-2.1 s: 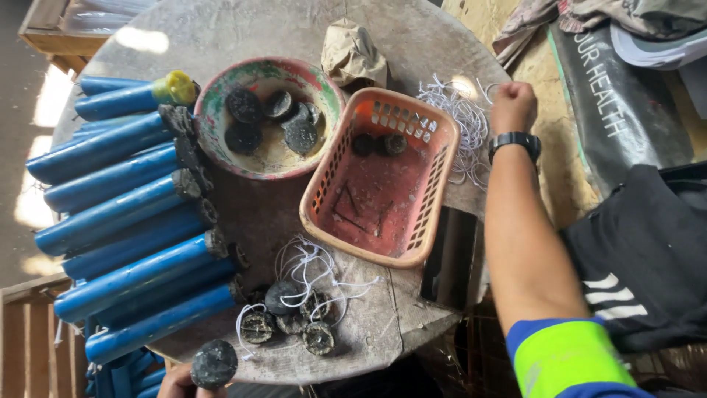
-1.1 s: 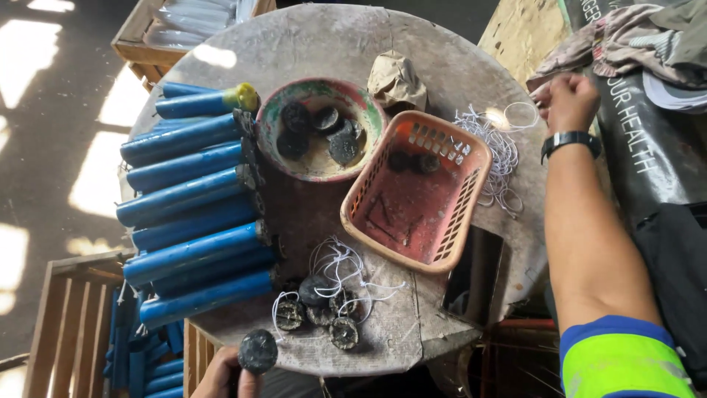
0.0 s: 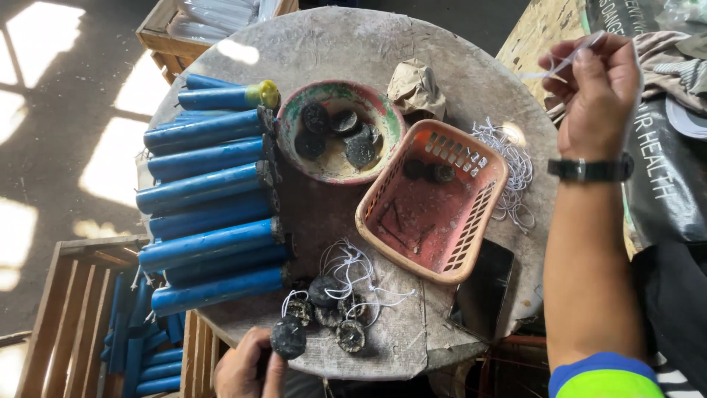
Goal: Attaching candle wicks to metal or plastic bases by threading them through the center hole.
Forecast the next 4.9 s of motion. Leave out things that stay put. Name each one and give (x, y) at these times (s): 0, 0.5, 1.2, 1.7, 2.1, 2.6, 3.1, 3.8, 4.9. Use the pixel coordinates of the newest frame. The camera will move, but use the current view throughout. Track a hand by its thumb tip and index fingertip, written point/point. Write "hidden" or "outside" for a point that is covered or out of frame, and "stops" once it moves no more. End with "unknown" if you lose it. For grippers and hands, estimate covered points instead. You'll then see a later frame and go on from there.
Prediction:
black round base cap: (288, 337) (293, 335) (283, 349) (286, 352) (306, 358) (308, 372) (265, 358) (344, 355) (330, 344)
white looped wick string: (561, 64) (354, 335) (339, 335) (351, 352) (369, 352) (350, 356) (361, 365) (360, 321) (358, 364)
left hand: (285, 345)/(288, 344) (279, 352)/(287, 346) (272, 363)/(275, 359) (278, 366)/(280, 360) (293, 367)/(296, 363) (294, 381)/(298, 377) (263, 372)/(259, 365) (332, 369)/(333, 365) (318, 357)/(319, 362)
right hand: (579, 57)/(580, 48) (341, 307)/(331, 302) (330, 327)/(326, 320) (355, 329)/(349, 324) (364, 330)/(357, 323) (355, 332)/(350, 329) (370, 348)/(353, 336) (394, 326)/(382, 352) outside

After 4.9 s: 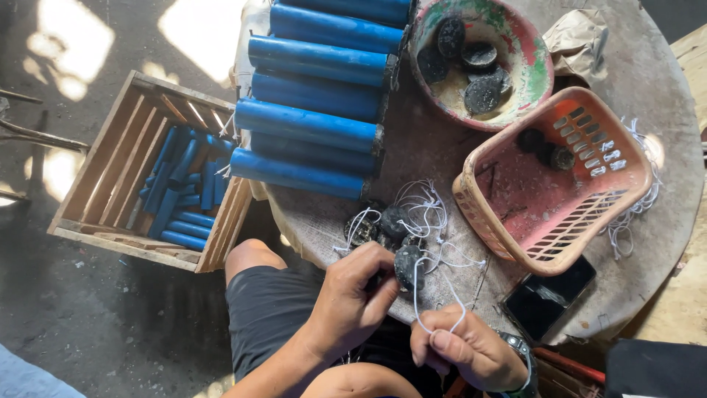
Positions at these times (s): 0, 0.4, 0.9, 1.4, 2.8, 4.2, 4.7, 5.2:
black round base cap: (410, 268) (380, 251) (341, 233) (389, 264) (429, 274) (444, 262) (437, 274) (440, 277)
white looped wick string: (433, 298) (418, 293) (407, 259) (444, 289) hidden (434, 277) (424, 285) (426, 290)
thin metal threading hook: hidden hidden hidden hidden (460, 155) (423, 283) stops
left hand: (391, 275)/(393, 280) (367, 259)/(372, 261) (338, 242)/(341, 241) (378, 269)/(387, 262) (537, 196)/(532, 200) (411, 280)/(425, 274) (423, 274)/(435, 258) (429, 284)/(437, 252)
right hand: (438, 338)/(421, 363) (441, 347)/(429, 367) (470, 291)/(447, 285) (544, 288)/(531, 300) (458, 280)/(457, 269) (467, 269)/(470, 242) (457, 281)/(457, 254) (462, 280)/(462, 259)

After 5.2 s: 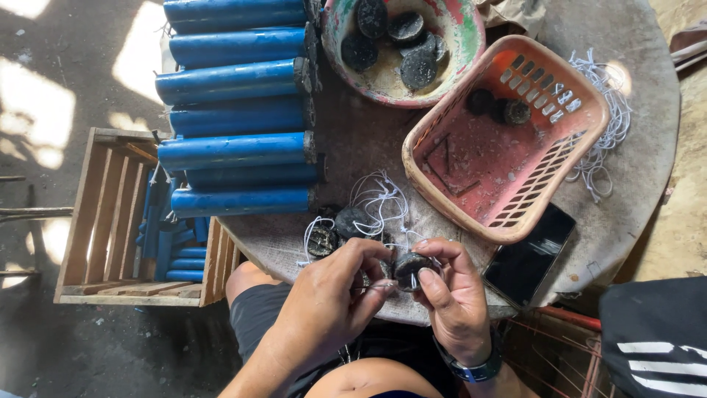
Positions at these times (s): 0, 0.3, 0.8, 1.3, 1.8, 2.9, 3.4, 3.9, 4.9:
black round base cap: (413, 271) (406, 279) (359, 305) (354, 249) (363, 245) stops
black round base cap: (516, 113) (516, 113) (516, 113) (516, 113) hidden (512, 110) (520, 83) (361, 248) (346, 270)
white looped wick string: (414, 281) (407, 293) (404, 297) (396, 245) (381, 221) (381, 221) (381, 221) hidden hidden
thin metal threading hook: (381, 287) hidden hidden hidden (304, 261) (310, 263) (326, 265) (343, 267) (363, 259)
left hand: (387, 290)/(388, 256) (394, 288)/(387, 289) (345, 304)/(349, 305) (341, 252)/(335, 242) (321, 262)/(321, 239) (304, 274)/(311, 266) (311, 284)/(321, 270) (332, 283)/(334, 284) (343, 282)/(346, 265)
right hand: (424, 275)/(423, 252) (438, 289)/(421, 261) (463, 259)/(451, 244) (471, 293)/(460, 273) (531, 100)/(526, 81) (514, 124)/(525, 97) (512, 102)/(521, 71) (389, 258)/(362, 229) (357, 295)/(346, 251)

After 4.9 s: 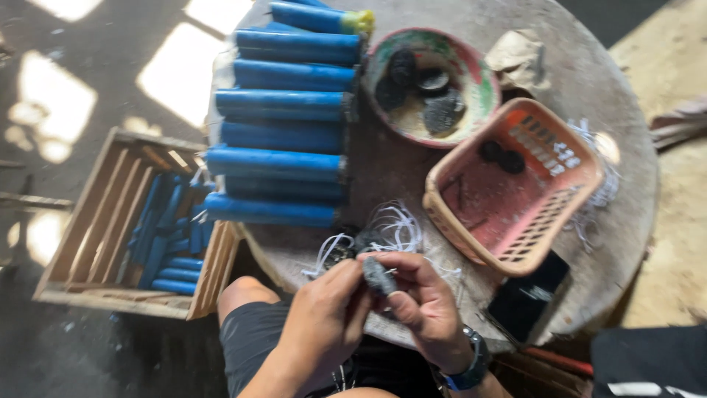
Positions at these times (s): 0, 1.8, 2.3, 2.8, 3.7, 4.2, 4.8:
black round base cap: (378, 277) hidden hidden (315, 282) (377, 249) (343, 239) (359, 263)
white looped wick string: hidden (605, 238) (624, 221) (693, 207) (411, 287) (411, 278) (455, 283)
right hand: (391, 300)/(378, 261) (615, 239)/(618, 237) (637, 235)/(642, 238) outside (447, 319)/(444, 314) (471, 325)/(465, 321) (559, 321)/(542, 311)

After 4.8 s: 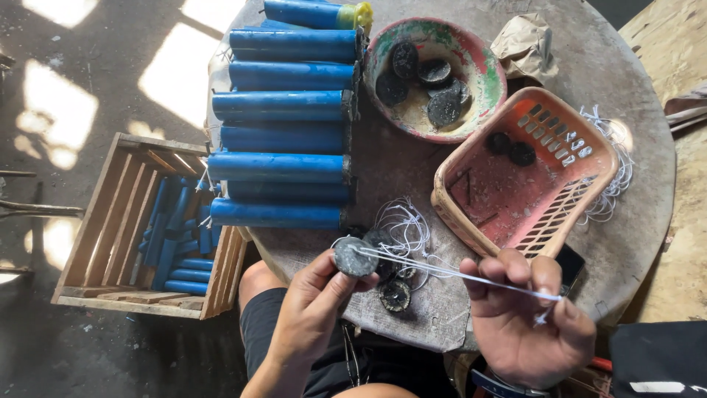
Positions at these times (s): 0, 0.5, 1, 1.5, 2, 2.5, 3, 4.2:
black round base cap: (355, 256) (385, 284) (411, 294) (430, 302) (431, 300) (440, 302) (444, 287) (396, 289)
white looped wick string: (453, 274) (415, 284) hidden hidden hidden hidden hidden (399, 315)
thin metal threading hook: hidden hidden hidden hidden (411, 177) (447, 172) hidden (368, 315)
left hand: (353, 271)/(368, 262) (376, 292)/(374, 308) (397, 311)/(393, 309) (395, 327)/(387, 325) (500, 202)/(491, 206) (502, 207)/(491, 214) (421, 202)/(432, 180) (376, 298)/(376, 304)
right hand: (560, 310)/(543, 301) (429, 317)/(433, 297) (419, 309)/(423, 290) (444, 308)/(446, 296) (444, 309)/(442, 298) (451, 310)/(446, 297) (453, 294)/(451, 283) (411, 303)/(404, 277)

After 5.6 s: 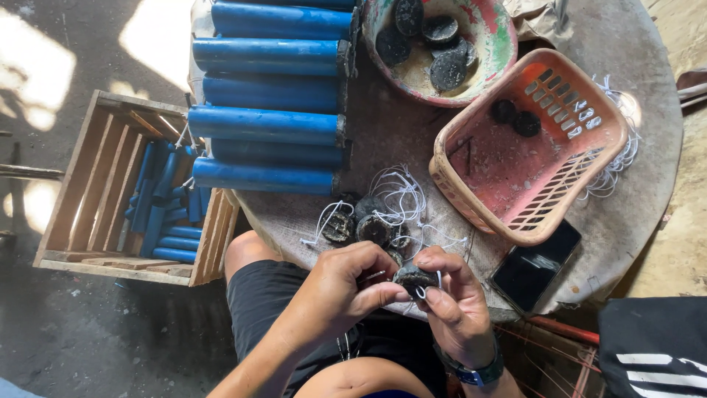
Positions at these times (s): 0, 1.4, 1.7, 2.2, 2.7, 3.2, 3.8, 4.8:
black round base cap: (416, 280) (422, 291) (419, 254) stops
black round base cap: (526, 124) (526, 124) (526, 124) (526, 124) (529, 132) (469, 180) (399, 221) hidden
white looped wick string: (421, 292) (442, 293) (434, 261) (449, 252) stops
thin metal threading hook: hidden hidden hidden hidden (324, 264) (357, 245) (391, 227) hidden
left hand: (408, 293)/(387, 280) (392, 287)/(387, 278) (380, 285)/(374, 274) (338, 262)/(344, 278) (327, 264)/(329, 294) (371, 268)/(394, 256) (389, 235)/(390, 238) unknown
right hand: (430, 294)/(425, 267) (452, 292)/(438, 288) (445, 273)/(438, 256) (600, 115)/(596, 101) (534, 136)/(547, 110) (492, 183)/(497, 174) (416, 241)/(423, 224) outside

